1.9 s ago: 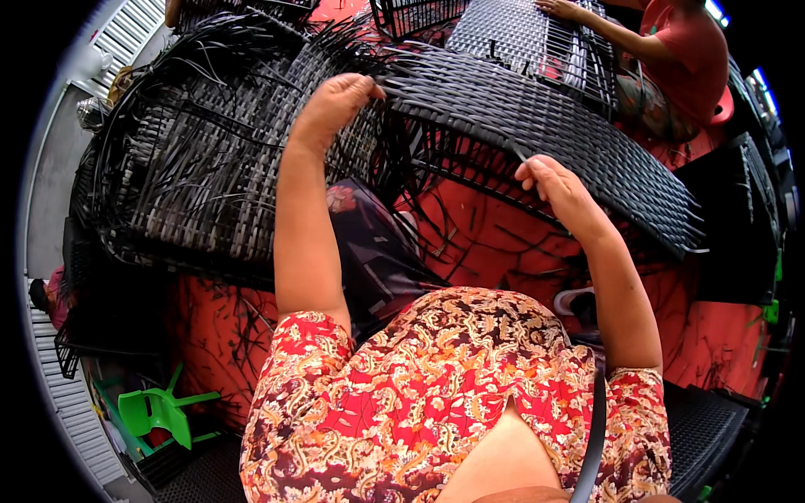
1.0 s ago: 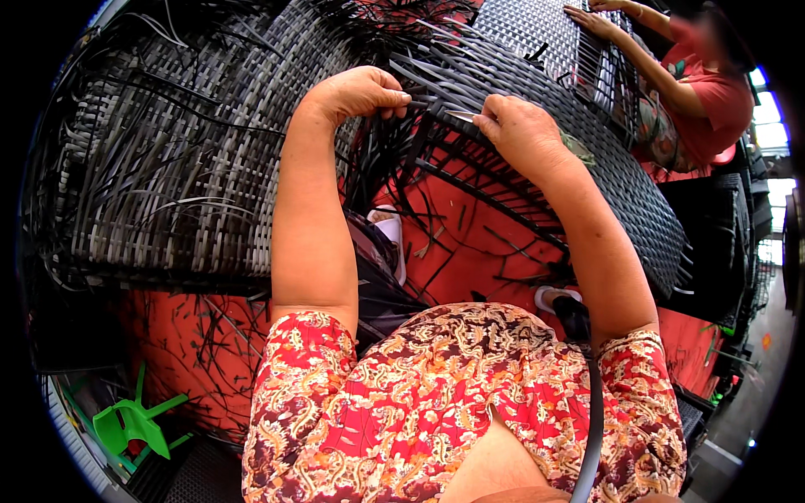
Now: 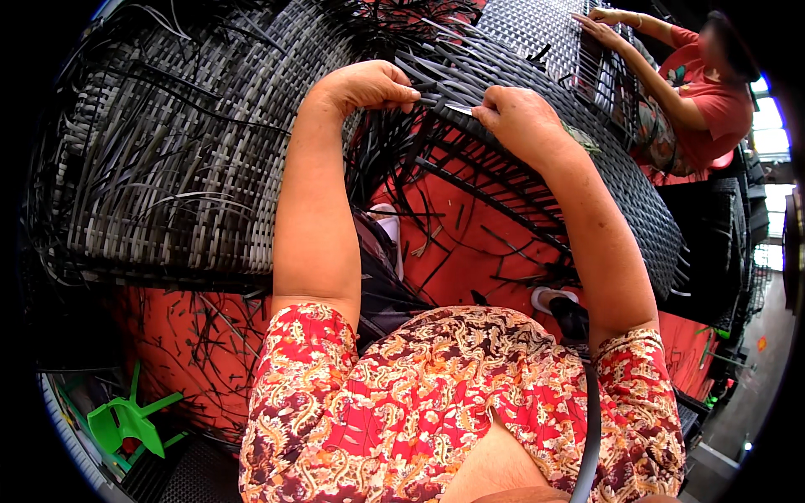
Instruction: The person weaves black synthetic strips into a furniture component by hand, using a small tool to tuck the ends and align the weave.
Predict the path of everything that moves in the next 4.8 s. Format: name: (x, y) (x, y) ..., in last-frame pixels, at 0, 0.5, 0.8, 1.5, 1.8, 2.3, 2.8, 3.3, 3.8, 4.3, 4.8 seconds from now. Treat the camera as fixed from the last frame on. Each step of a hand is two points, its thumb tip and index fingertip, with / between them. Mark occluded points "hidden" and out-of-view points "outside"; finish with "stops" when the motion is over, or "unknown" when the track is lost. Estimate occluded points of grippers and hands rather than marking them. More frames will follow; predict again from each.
small metal blade tool with green wrapped handle: (580, 138) (587, 150) (580, 138) (570, 155) (568, 155) (563, 153) (554, 148) (553, 152) (567, 151) (584, 159) (587, 165)
left hand: (423, 96)/(410, 109) (424, 96)/(411, 106) (426, 99)/(409, 110) (428, 99)/(413, 111) (430, 103)/(412, 111) (432, 98)/(405, 115) (412, 95)/(395, 97) (420, 101)/(401, 100) (417, 96)/(400, 98) (426, 98)/(410, 102) (430, 95)/(415, 100)
right hand: (476, 110)/(492, 111) (487, 117)/(500, 118) (480, 116)/(495, 116) (473, 115)/(488, 118) (471, 116)/(485, 118) (467, 115)/(481, 116) (459, 112)/(474, 114) (459, 114)/(472, 115) (469, 114)/(483, 116) (489, 123)/(503, 125) (490, 127)/(503, 129)

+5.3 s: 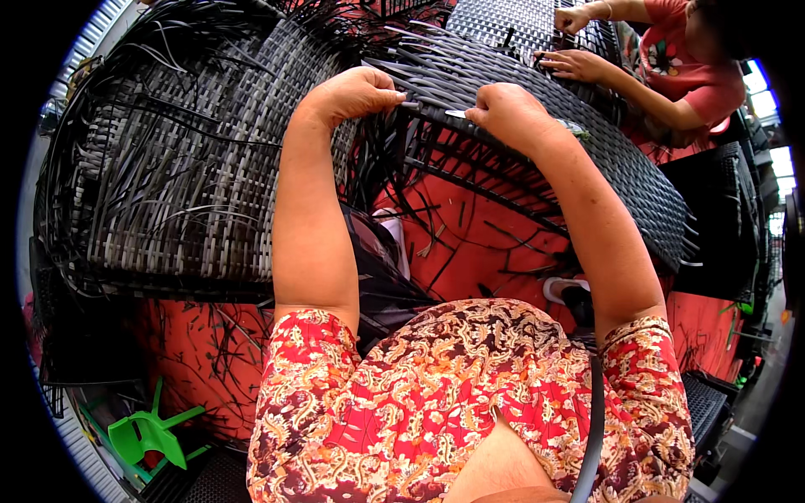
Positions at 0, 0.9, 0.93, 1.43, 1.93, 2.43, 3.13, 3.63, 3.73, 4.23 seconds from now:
small metal blade tool with green wrapped handle: (571, 130) (565, 146) (565, 146) (566, 146) (565, 145) (565, 145) hidden hidden hidden hidden
black synthetic weaving strip: (413, 104) (431, 107) (431, 107) (432, 109) (439, 111) (429, 110) (439, 113) (433, 113) stops
left hand: (405, 98)/(392, 107) (427, 100)/(414, 109) (427, 100)/(413, 109) (427, 106)/(416, 111) (433, 110)/(425, 108) (424, 105)/(420, 98) (426, 111)/(426, 103) stops
right hand: (470, 115)/(488, 115) (469, 118)/(480, 122) (469, 118)/(479, 122) (469, 118)/(479, 120) (469, 118)/(480, 118) (468, 117)/(480, 118) (481, 120)/(484, 117) (453, 124)/(463, 112) (453, 124)/(464, 115) (456, 108)/(463, 107)

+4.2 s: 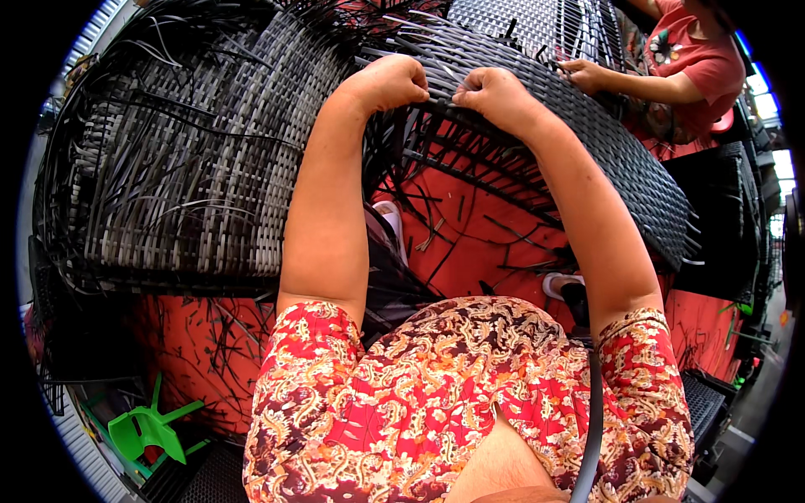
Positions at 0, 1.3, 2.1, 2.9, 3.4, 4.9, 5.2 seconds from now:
small metal blade tool with green wrapped handle: hidden hidden (570, 218) (587, 196) (586, 144) (579, 156) (578, 157)
black synthetic weaving strip: (433, 101) (397, 97) (425, 85) (436, 63) (440, 59) (456, 121) (454, 119)
grey synthetic weaving strip: (441, 92) (425, 100) (560, 121) (561, 113) (530, 83) (513, 96) (512, 97)
left hand: (424, 100)/(421, 96) (386, 98)/(385, 94) (444, 80)/(445, 70) (415, 52)/(427, 46) (425, 51)/(433, 47) (443, 116)/(430, 113) (440, 118)/(427, 114)
right hand: (456, 100)/(462, 99) (449, 103)/(460, 97) (540, 149)/(547, 152) (519, 144)/(520, 147) (500, 118)/(506, 113) (492, 127)/(504, 128) (493, 127)/(504, 127)

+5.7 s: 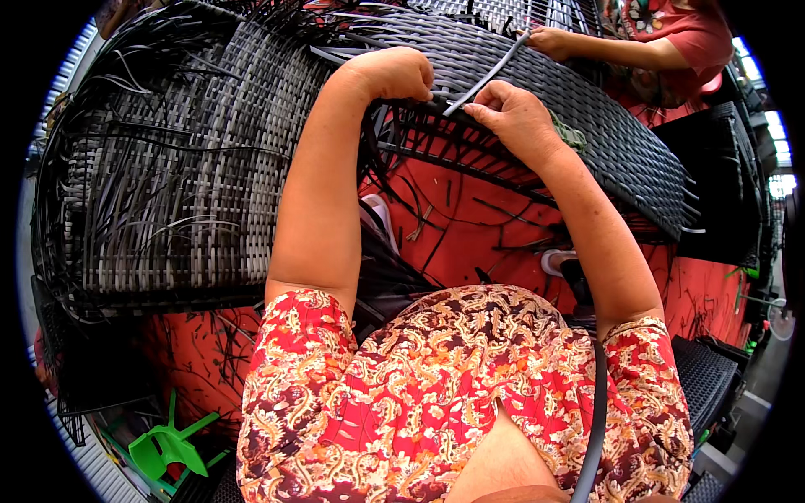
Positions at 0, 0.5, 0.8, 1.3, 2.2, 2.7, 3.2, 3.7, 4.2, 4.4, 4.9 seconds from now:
small metal blade tool with green wrapped handle: (566, 135) (567, 136) (571, 117) (568, 124) (564, 128) (568, 106) (558, 56) (564, 110) (560, 140) (542, 140) (526, 147)
black synthetic weaving strip: (436, 101) (434, 102) (439, 98) (440, 99) (440, 104) (431, 104) (437, 100) (430, 111) (418, 110) (398, 108) (381, 75)
grey synthetic weaving strip: (487, 78) (488, 77) (491, 73) (487, 79) (492, 76) (497, 72) (473, 94) (503, 77) (495, 88) stops
left hand: (425, 100)/(420, 95) (423, 101)/(415, 98) (430, 98)/(420, 94) (429, 95)/(419, 91) (430, 101)/(427, 101) (426, 103)/(431, 102) (432, 98)/(431, 96) (426, 110)/(425, 109) (415, 107)/(413, 107) (397, 99)/(396, 100) (378, 72)/(382, 75)
right hand: (469, 110)/(482, 109) (467, 112)/(481, 110) (467, 101)/(482, 99) (467, 105)/(475, 101) (466, 108)/(475, 106) (467, 103)/(476, 92) (467, 96)/(475, 82) (466, 113)/(476, 104) (475, 115)/(482, 115) (458, 121)/(468, 122) (437, 125)/(441, 118)

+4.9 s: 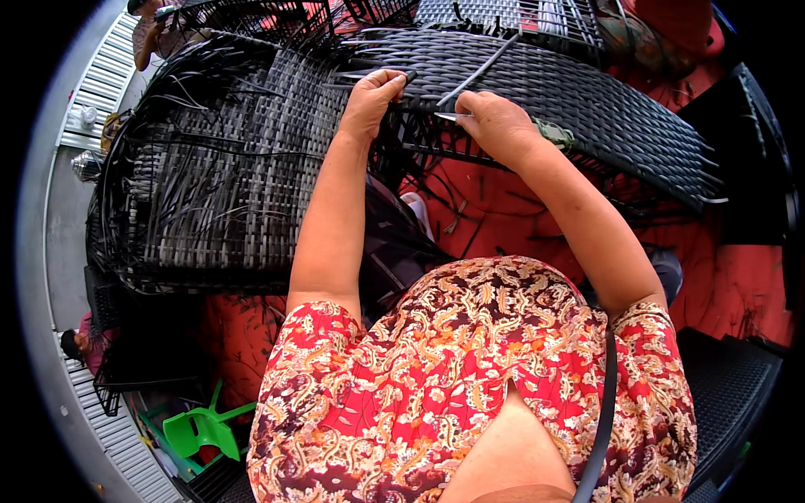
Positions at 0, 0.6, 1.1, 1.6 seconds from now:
small metal blade tool with green wrapped handle: (551, 132) (577, 102) (575, 99) hidden
black synthetic weaving strip: (407, 79) (391, 55) (428, 45) (463, 84)
left hand: (404, 76)/(408, 79) (374, 36)/(381, 29) (422, 42)/(431, 44) (452, 82)/(449, 79)
right hand: (462, 119)/(467, 112) (481, 95)/(486, 89) (489, 104)/(505, 99) (493, 104)/(508, 101)

